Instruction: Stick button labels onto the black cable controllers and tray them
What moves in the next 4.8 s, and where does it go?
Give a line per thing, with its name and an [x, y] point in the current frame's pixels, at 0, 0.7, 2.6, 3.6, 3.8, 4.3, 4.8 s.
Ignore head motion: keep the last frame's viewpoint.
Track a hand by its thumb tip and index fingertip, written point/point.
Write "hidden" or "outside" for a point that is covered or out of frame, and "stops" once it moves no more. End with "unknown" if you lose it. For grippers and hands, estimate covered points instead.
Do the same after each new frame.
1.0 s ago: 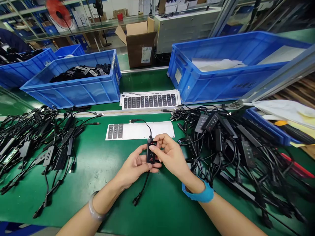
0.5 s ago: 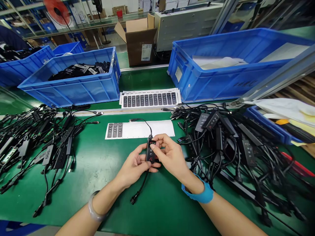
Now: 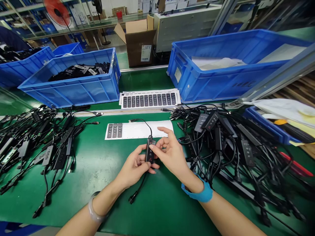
black button label: [120, 130] [120, 130] [145, 136] [149, 149] stops
left hand: [157, 162]/[154, 148] [156, 157]/[156, 159] [63, 145]/[63, 144] [154, 163]/[150, 143] [154, 162]/[150, 142] stops
right hand: [152, 145]/[156, 132] [156, 136]/[148, 142] [156, 133]/[157, 133] [148, 142]/[150, 139] stops

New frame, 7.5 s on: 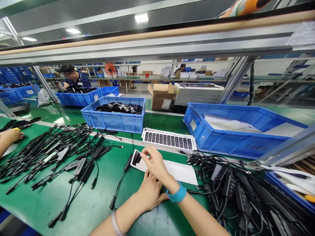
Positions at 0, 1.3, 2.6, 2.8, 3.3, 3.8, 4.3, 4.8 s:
black cable controller: [128, 163] [160, 168] [173, 182] [172, 182] [172, 183] [172, 182] [169, 181] [149, 192]
bunch of black cable controllers: [59, 152] [59, 152] [59, 152] [59, 152] [59, 152] [59, 152] [59, 152] [104, 166]
black button label: [139, 158] [176, 171] [173, 184] [173, 184] [173, 185] [172, 183] [168, 182] [141, 177]
left hand: [170, 195]/[169, 176] [166, 179]/[163, 168] [178, 195]/[175, 180] [179, 194]/[174, 180] [180, 194]/[174, 178] [180, 195]/[175, 183] [178, 192]/[177, 194] [117, 176]/[113, 160]
right hand: [144, 154]/[142, 157] [186, 169]/[184, 169] [173, 174]/[175, 175] [172, 175]/[175, 175] [172, 175]/[174, 175] [168, 181]/[171, 170] [171, 175]/[165, 171] [143, 177]/[144, 181]

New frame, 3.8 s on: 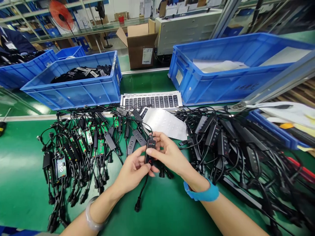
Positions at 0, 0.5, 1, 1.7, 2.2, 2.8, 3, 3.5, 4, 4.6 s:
black cable controller: [150, 151] [147, 151] [130, 163] [69, 162] hidden hidden hidden hidden hidden hidden
black cable controller: hidden hidden hidden hidden hidden [88, 127] [90, 133] [96, 136] [86, 132] [137, 143]
bunch of black cable controllers: [81, 148] [81, 148] [83, 150] [49, 147] [49, 144] stops
white backing sheet with few labels: [164, 123] [164, 123] [164, 123] [164, 123] [164, 123] [164, 123] [164, 123] [154, 139] [138, 137] [246, 38]
black button label: [151, 151] [147, 151] [116, 156] [70, 163] hidden hidden hidden hidden hidden hidden
black button label: [143, 113] [143, 113] [143, 113] [143, 113] [143, 113] [143, 113] [143, 113] [121, 143] hidden hidden
left hand: [158, 164]/[155, 150] [155, 161]/[157, 159] [95, 158]/[85, 144] [42, 153]/[47, 137] [103, 127]/[105, 120] [91, 125]/[93, 127] [104, 133]/[99, 131] [112, 139]/[110, 132] [103, 132]/[101, 127] [148, 152]/[138, 136]
right hand: [146, 150]/[150, 137] [149, 143]/[144, 140] [122, 152]/[125, 155] [65, 151]/[69, 154] [252, 74]/[239, 71] [118, 133]/[120, 125] [117, 137]/[117, 131] [116, 145]/[114, 141] [139, 150]/[146, 97] unknown

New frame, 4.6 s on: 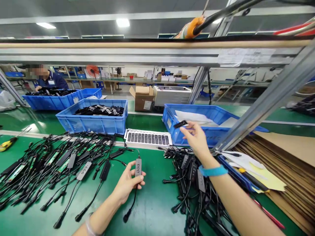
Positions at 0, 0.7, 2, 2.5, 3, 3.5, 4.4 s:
black cable controller: [138, 168] [149, 181] [149, 182] [149, 182] [152, 182] [151, 184] hidden
left hand: [147, 175]/[139, 163] [154, 194]/[151, 177] [155, 189]/[153, 176] [155, 190]/[152, 176] [158, 195]/[158, 189] [155, 187]/[157, 189] [150, 189]/[153, 184]

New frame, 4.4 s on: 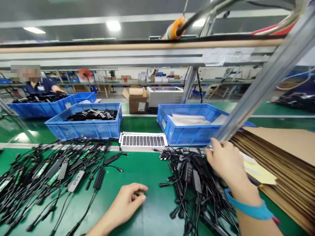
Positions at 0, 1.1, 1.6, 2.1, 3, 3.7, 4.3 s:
full sheet of button labels: [143, 140] [121, 149] [134, 227] [120, 228] [117, 228] [121, 224] [109, 224]
right hand: [202, 144]/[201, 137] [127, 165]/[131, 167] outside outside [124, 228]/outside [133, 226]/outside [138, 222]/[138, 228]

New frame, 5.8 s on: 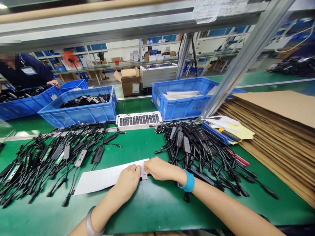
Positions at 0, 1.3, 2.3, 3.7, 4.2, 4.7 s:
full sheet of button labels: [116, 176] [114, 182] [142, 158] [127, 148] stops
black button label: hidden [144, 160] [139, 142] [134, 162] [142, 146] [150, 141]
left hand: [135, 173]/[138, 176] [140, 162]/[142, 167] [141, 151]/[145, 144] [130, 174]/[137, 168] [110, 143]/[112, 140] [75, 119]/[83, 120]
right hand: [149, 170]/[148, 174] [148, 160]/[145, 158] [144, 150]/[142, 157] [133, 149]/[136, 151] [150, 140]/[150, 145] [158, 138]/[158, 140]

